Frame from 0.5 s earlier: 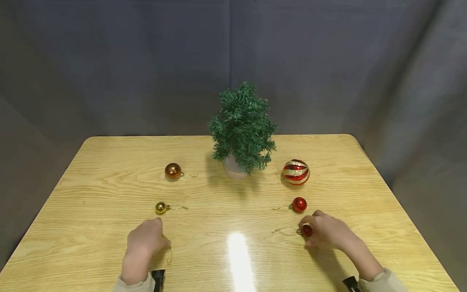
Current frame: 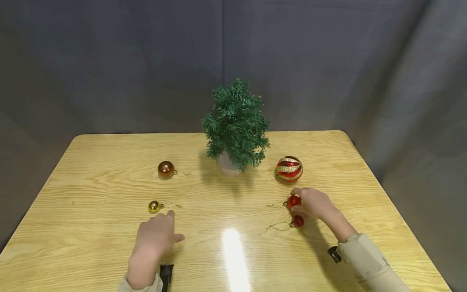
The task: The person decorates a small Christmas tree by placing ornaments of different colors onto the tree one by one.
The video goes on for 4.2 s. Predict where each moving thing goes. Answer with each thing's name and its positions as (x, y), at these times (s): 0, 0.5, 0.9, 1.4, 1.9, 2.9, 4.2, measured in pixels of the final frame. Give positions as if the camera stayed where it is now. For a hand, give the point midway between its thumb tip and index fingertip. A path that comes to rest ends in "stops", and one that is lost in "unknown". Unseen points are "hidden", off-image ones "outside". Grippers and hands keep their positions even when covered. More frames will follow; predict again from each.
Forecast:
left hand: (183, 223) (197, 228) (196, 226) (195, 227) (202, 212) (157, 217) (160, 237)
right hand: (289, 199) (298, 202) (296, 223) (302, 212) (277, 206) (287, 165) (300, 201)

